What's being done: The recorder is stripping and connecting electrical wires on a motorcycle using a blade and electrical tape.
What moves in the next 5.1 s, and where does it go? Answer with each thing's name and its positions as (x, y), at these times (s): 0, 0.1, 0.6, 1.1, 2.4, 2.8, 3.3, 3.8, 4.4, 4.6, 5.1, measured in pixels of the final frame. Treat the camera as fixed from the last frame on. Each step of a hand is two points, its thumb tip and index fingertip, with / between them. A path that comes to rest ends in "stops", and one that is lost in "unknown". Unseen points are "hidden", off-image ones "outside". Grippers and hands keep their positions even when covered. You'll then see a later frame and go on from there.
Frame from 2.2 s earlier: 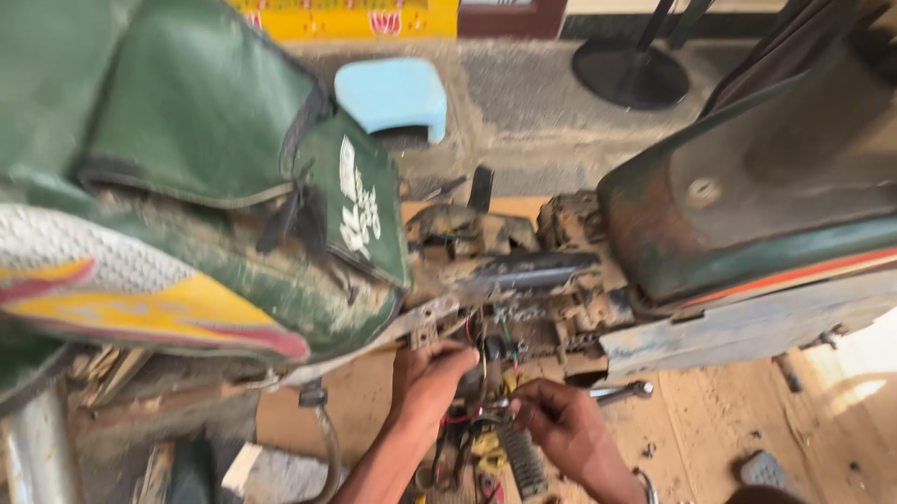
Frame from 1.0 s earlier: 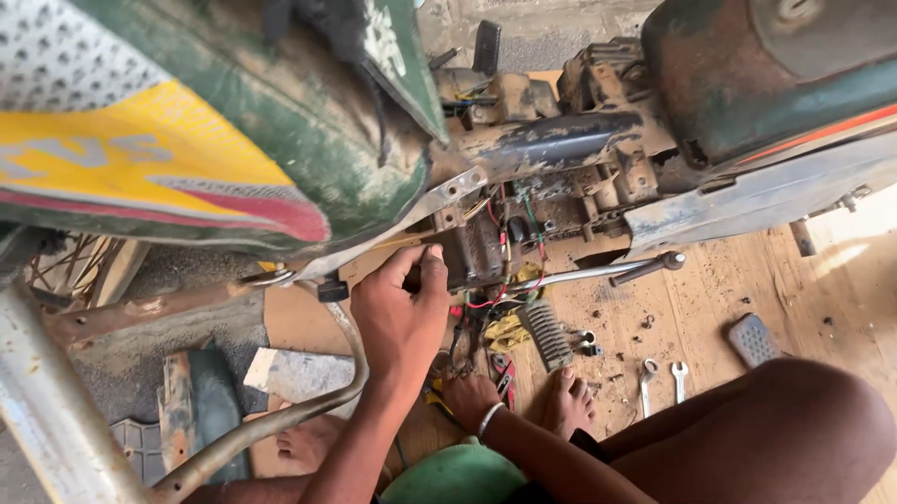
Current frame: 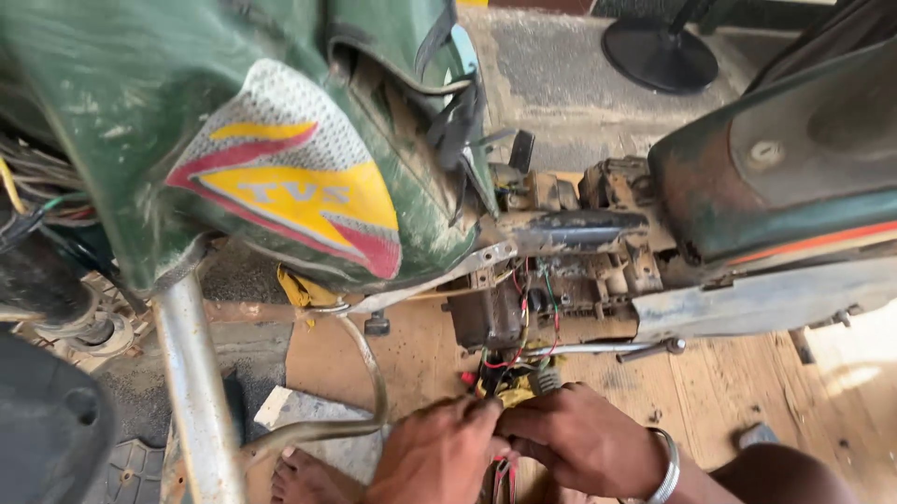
red electrical tape roll: hidden (495, 440) (498, 362) (519, 356) (510, 315) (505, 314) (513, 327) (502, 303) stops
left hand: (500, 456)/(486, 423) (494, 446)/(481, 413) (490, 381)/(495, 360) (514, 372)/(509, 350) (528, 312)/(518, 303) (521, 314)/(519, 303) (533, 328)/(524, 323) (517, 306)/(508, 297) stops
right hand: (514, 456)/(513, 443) (510, 443)/(513, 429) (529, 368)/(513, 350) (542, 352)/(540, 359) (544, 309)/(537, 311) (537, 313)/(533, 317) (555, 324)/(553, 327) (540, 287)/(541, 299) (535, 294)/(534, 299) stops

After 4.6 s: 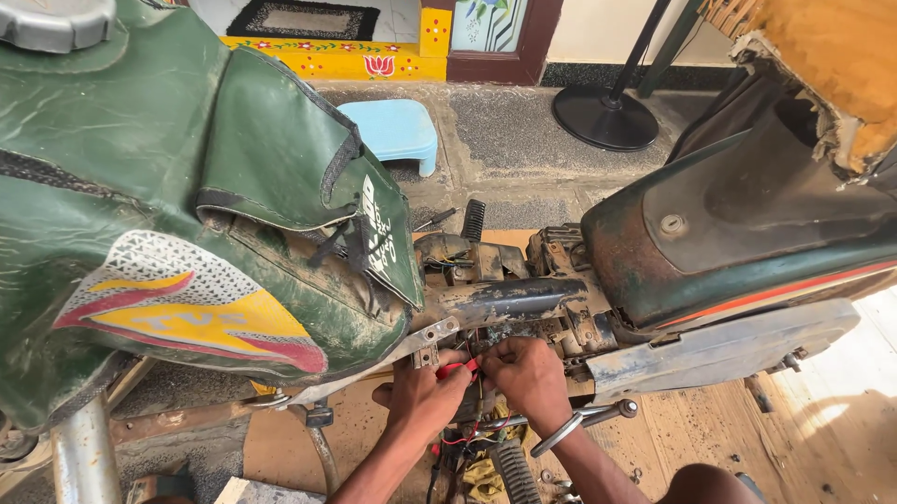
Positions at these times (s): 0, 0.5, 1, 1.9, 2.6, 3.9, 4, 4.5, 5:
red electrical tape roll: (451, 370) (452, 373) (449, 370) (479, 363) (483, 369) (499, 364) (499, 364) (499, 355) (494, 349)
left hand: (464, 372)/(463, 361) (465, 374)/(463, 359) (462, 372)/(462, 354) (479, 368)/(474, 353) (472, 356)/(478, 353) (482, 354)/(488, 360) (483, 356)/(487, 364) (473, 356)/(479, 374) (479, 365)/(477, 362)
right hand: (483, 359)/(484, 365) (485, 364)/(481, 364) (477, 359)/(474, 369) (488, 358)/(493, 374) (491, 378)/(485, 347) (511, 356)/(511, 350) (514, 358)/(513, 350) (520, 361)/(519, 357) (527, 368)/(506, 360)

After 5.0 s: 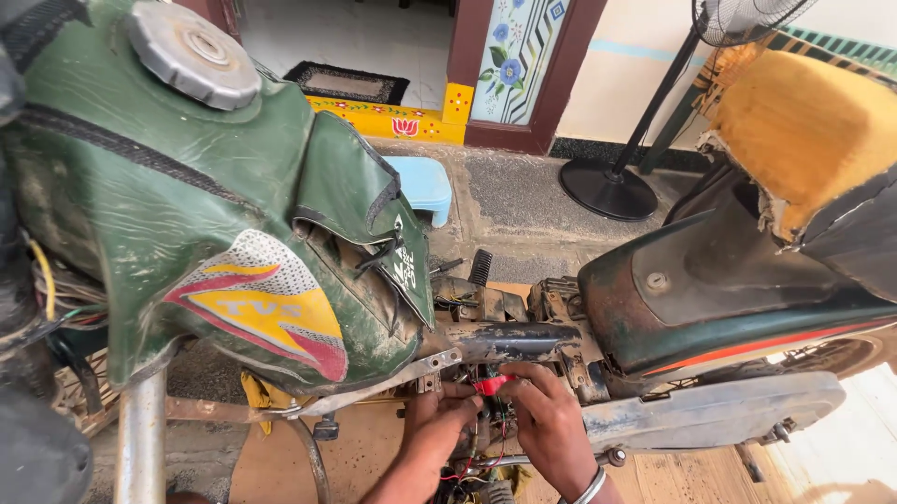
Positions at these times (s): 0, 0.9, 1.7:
red electrical tape roll: (493, 385) (462, 396) (463, 397)
left hand: (478, 401)/(476, 399) (462, 398)/(468, 402) (464, 404)/(476, 421)
right hand: (523, 402)/(504, 392) (496, 396)/(493, 386) (480, 421)/(484, 400)

